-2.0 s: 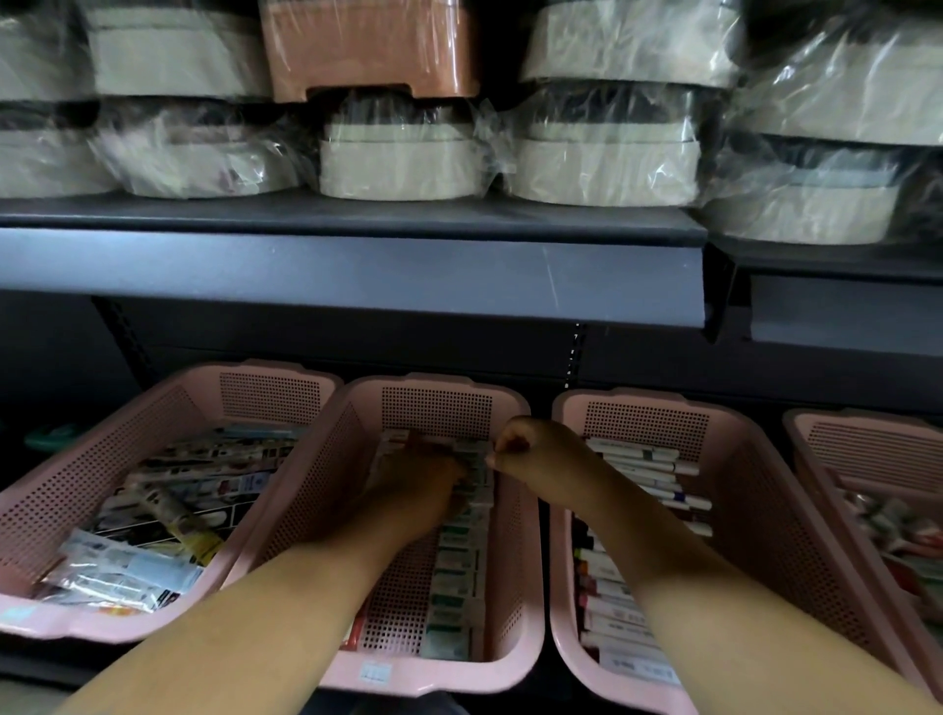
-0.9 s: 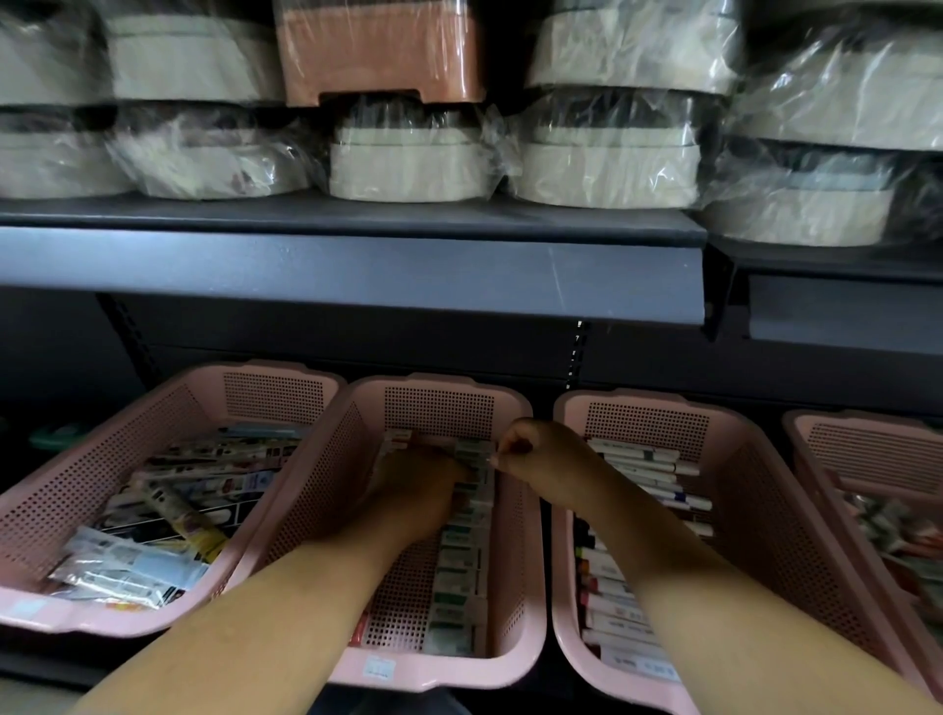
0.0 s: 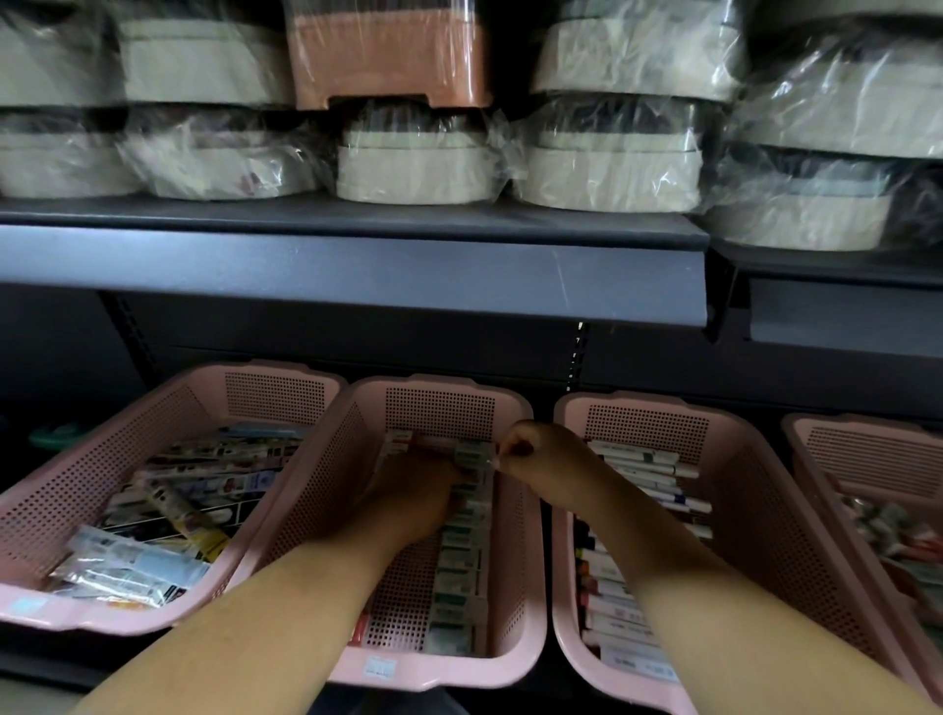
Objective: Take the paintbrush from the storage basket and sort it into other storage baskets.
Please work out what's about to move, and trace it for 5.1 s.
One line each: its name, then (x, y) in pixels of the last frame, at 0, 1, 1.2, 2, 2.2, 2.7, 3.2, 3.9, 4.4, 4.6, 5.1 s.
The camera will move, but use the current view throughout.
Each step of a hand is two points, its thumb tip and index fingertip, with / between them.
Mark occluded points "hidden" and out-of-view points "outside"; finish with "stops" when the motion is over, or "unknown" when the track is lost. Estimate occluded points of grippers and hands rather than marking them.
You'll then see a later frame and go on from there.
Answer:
red and white eraser: hidden hidden hidden hidden hidden hidden hidden outside outside outside (935, 521)
left hand: (469, 486)/(474, 476) (460, 467)/(464, 465) (460, 472)/(462, 474) (798, 474)/(818, 449) outside outside/(913, 611) outside/(930, 604) (942, 647)/(919, 621) outside outside outside/(887, 516)
right hand: (493, 456)/(500, 461) (500, 444)/(504, 447) (501, 444)/(503, 447) (837, 493)/(832, 486) outside outside outside outside outside outside outside

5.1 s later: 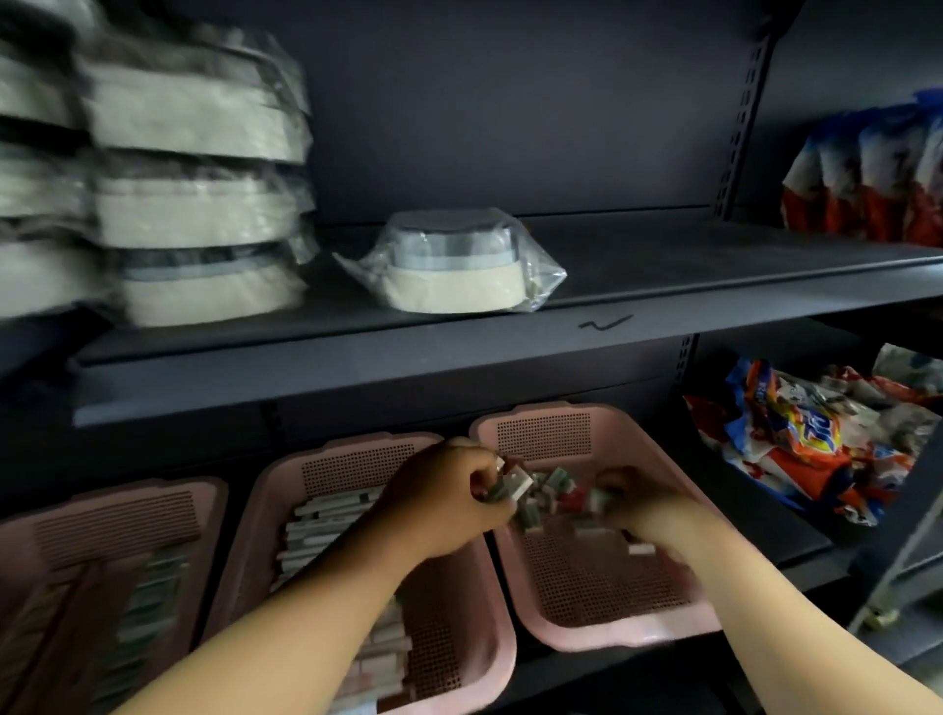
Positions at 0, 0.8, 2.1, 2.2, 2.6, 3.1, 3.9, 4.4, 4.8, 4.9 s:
red and white eraser: (510, 485) (105, 560) outside outside outside outside outside hidden hidden hidden
green and white eraser: (600, 501) (173, 585) (52, 658) (42, 665) (45, 670) (48, 671) (52, 674) (12, 647) (83, 627) (101, 631)
green and white eraser: hidden hidden (118, 652) (111, 657) (115, 662) (117, 662) (121, 664) (95, 666) (194, 609) (199, 607)
green and white eraser: hidden (198, 529) (78, 588) (69, 594) (69, 599) (73, 600) (77, 603) (59, 596) (163, 544) (167, 543)
left hand: (516, 500)/(483, 493) (107, 590)/(76, 597) outside outside outside outside outside (42, 645)/(44, 614) (81, 634)/(113, 587) (101, 632)/(127, 609)
right hand: (585, 508)/(583, 495) (162, 560)/(165, 577) (44, 626)/(50, 637) (40, 631)/(31, 652) (40, 637)/(45, 650) (42, 637)/(43, 647) (40, 640)/(45, 652) (14, 646)/(21, 648) (104, 577)/(166, 579) (125, 572)/(157, 581)

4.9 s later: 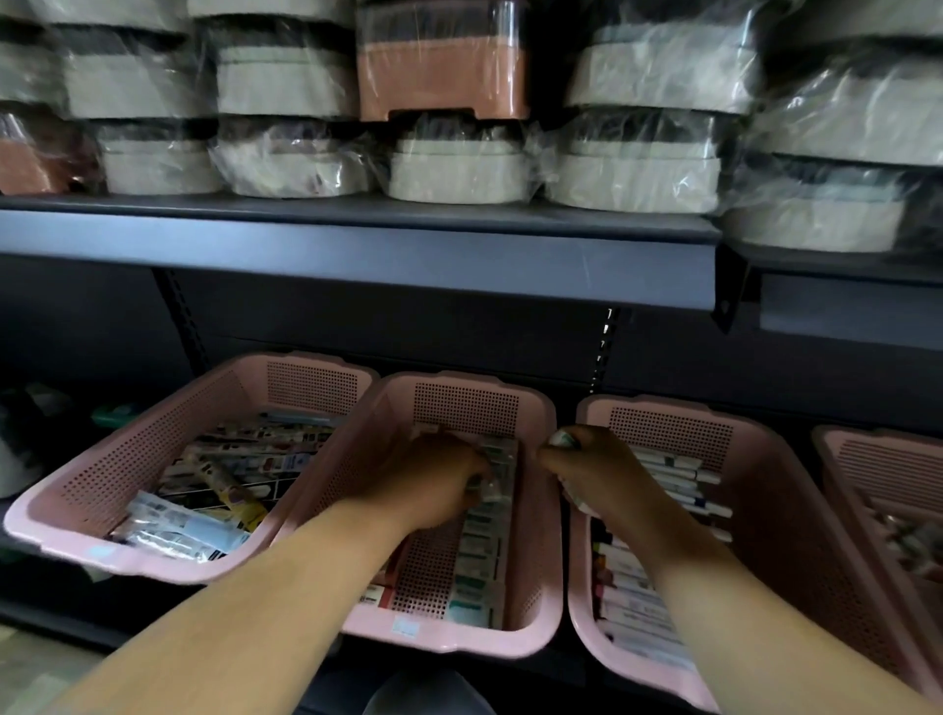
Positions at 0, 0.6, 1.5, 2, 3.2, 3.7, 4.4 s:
green and white eraser: (582, 504) (581, 506) (509, 460) (493, 509) hidden hidden hidden
green and white eraser: (561, 439) (561, 442) (550, 420) (549, 431) (520, 435) (501, 474) (482, 530)
left hand: (490, 486)/(500, 476) (495, 496)/(503, 496) (522, 471)/(515, 443) (488, 500)/(494, 487) (501, 462)/(507, 440) (501, 482)/(498, 464) (481, 535)/(488, 514)
right hand: (529, 450)/(548, 467) (529, 453)/(551, 467) (513, 457)/(516, 439) (526, 446)/(528, 436) (511, 447)/(511, 439) (501, 484)/(502, 465) (511, 465)/(515, 459)

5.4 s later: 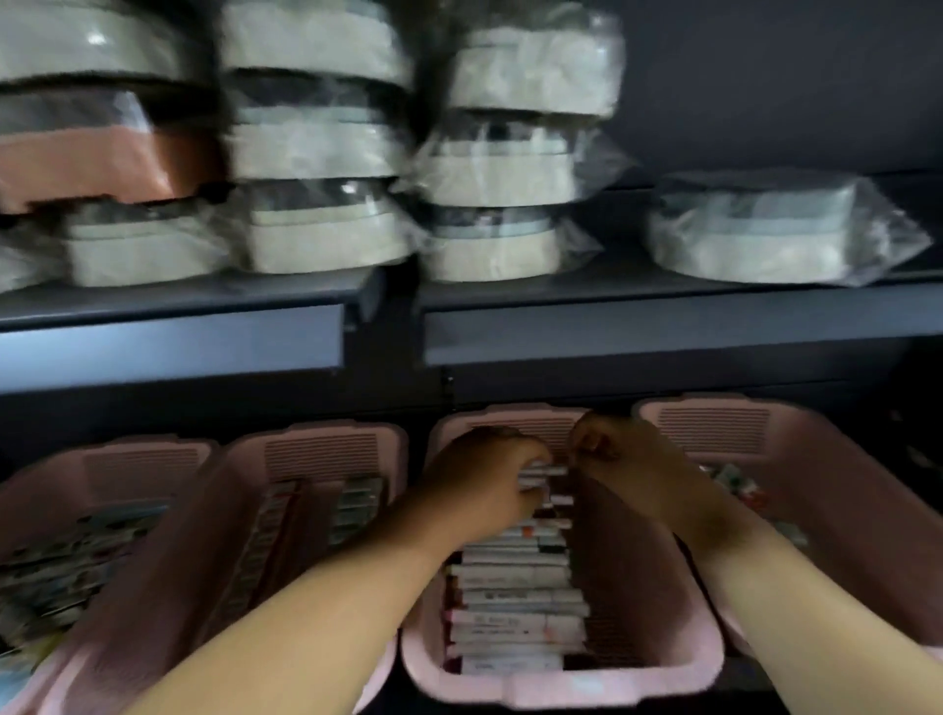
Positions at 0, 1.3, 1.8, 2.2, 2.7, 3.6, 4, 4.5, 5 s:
green and white eraser: hidden (727, 477) (727, 477) (740, 486) (715, 430) (332, 558) (344, 608) (343, 611) (327, 606)
red and white eraser: hidden hidden hidden hidden hidden (430, 527) (422, 539) (420, 539) (368, 524)
red and white eraser: hidden (757, 532) (762, 521) (770, 519) (772, 421) (402, 474) (393, 485) (395, 487) (375, 482)
left hand: (552, 485)/(553, 451) (699, 496)/(699, 486) (699, 504)/(702, 486) (711, 483)/(735, 480) (722, 434)/(725, 413) (332, 571)/(321, 557) (344, 625)/(356, 605) (341, 615)/(351, 604) (364, 540)/(353, 528)
right hand: (570, 462)/(570, 458) (760, 537)/(737, 524) (760, 522)/(744, 518) (762, 526)/(755, 523) (761, 428)/(760, 437) (401, 492)/(397, 494) (397, 498)/(389, 505) (400, 504)/(389, 505) (357, 496)/(364, 496)

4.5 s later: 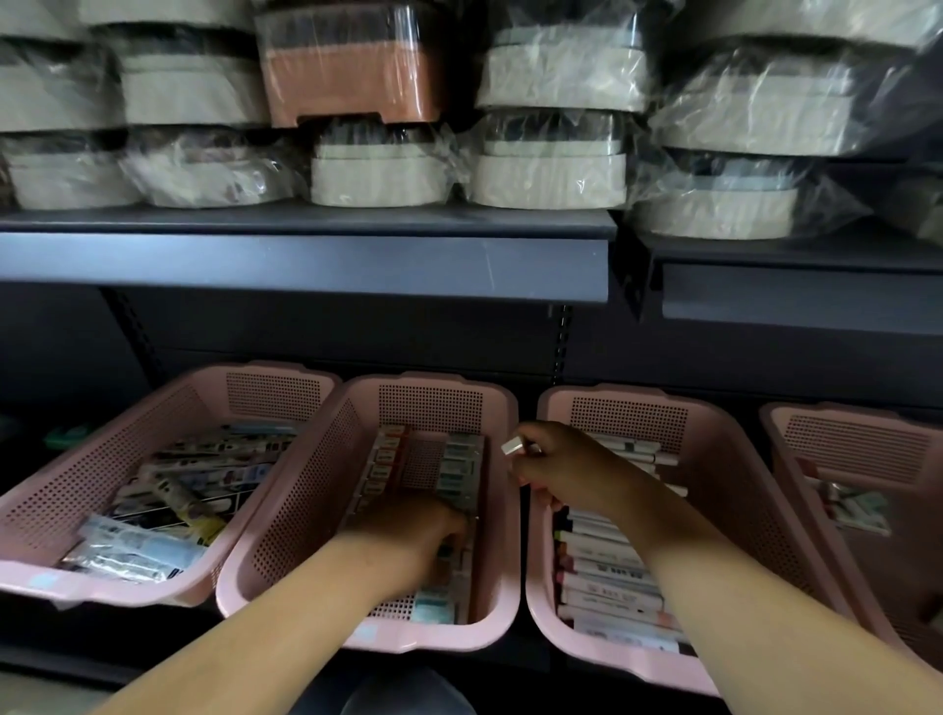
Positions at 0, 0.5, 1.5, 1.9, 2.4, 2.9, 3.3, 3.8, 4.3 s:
red and white eraser: (547, 498) (499, 474) (380, 486) (333, 577) (333, 592) stops
red and white eraser: (514, 445) (498, 437) (426, 478) (429, 494) (433, 494) (430, 486) (406, 479) (422, 484) (376, 460)
left hand: (448, 555)/(456, 547) (485, 490)/(474, 477) (397, 497)/(394, 479) (334, 590)/(350, 560) (322, 590)/(334, 578) (327, 595)/(337, 578) (413, 493)/(420, 456) (415, 487)/(402, 479) (392, 471)/(398, 456)
right hand: (516, 462)/(508, 462) (480, 447)/(484, 449) (387, 502)/(390, 499) (394, 516)/(411, 509) (397, 515)/(413, 510) (420, 503)/(419, 486) (410, 494)/(415, 483) (419, 499)/(426, 483) (444, 486)/(455, 477)

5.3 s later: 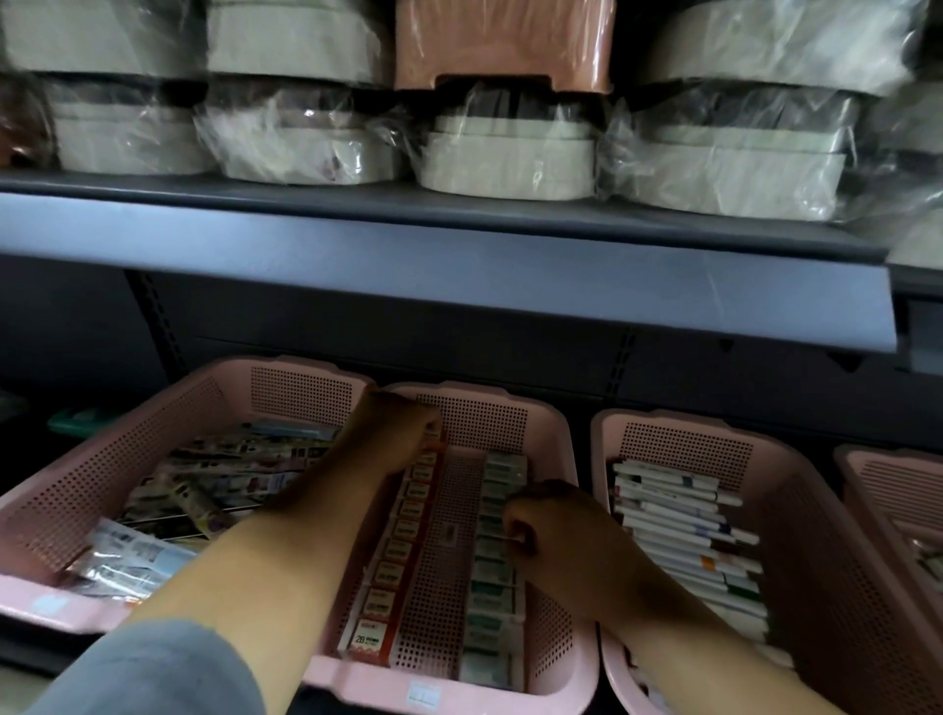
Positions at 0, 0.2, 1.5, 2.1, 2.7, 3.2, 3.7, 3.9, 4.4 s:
green and white eraser: hidden hidden hidden hidden outside outside outside outside (658, 468)
green and white eraser: hidden hidden hidden outside outside outside outside outside (723, 443)
left hand: (436, 432)/(432, 435) (434, 430)/(428, 424) (738, 474)/(741, 437) outside (937, 607)/(923, 593) outside outside outside (645, 488)/(663, 460)
right hand: (512, 540)/(520, 546) (514, 541)/(520, 546) (778, 485)/(770, 480) outside outside outside outside outside (694, 468)/(691, 456)

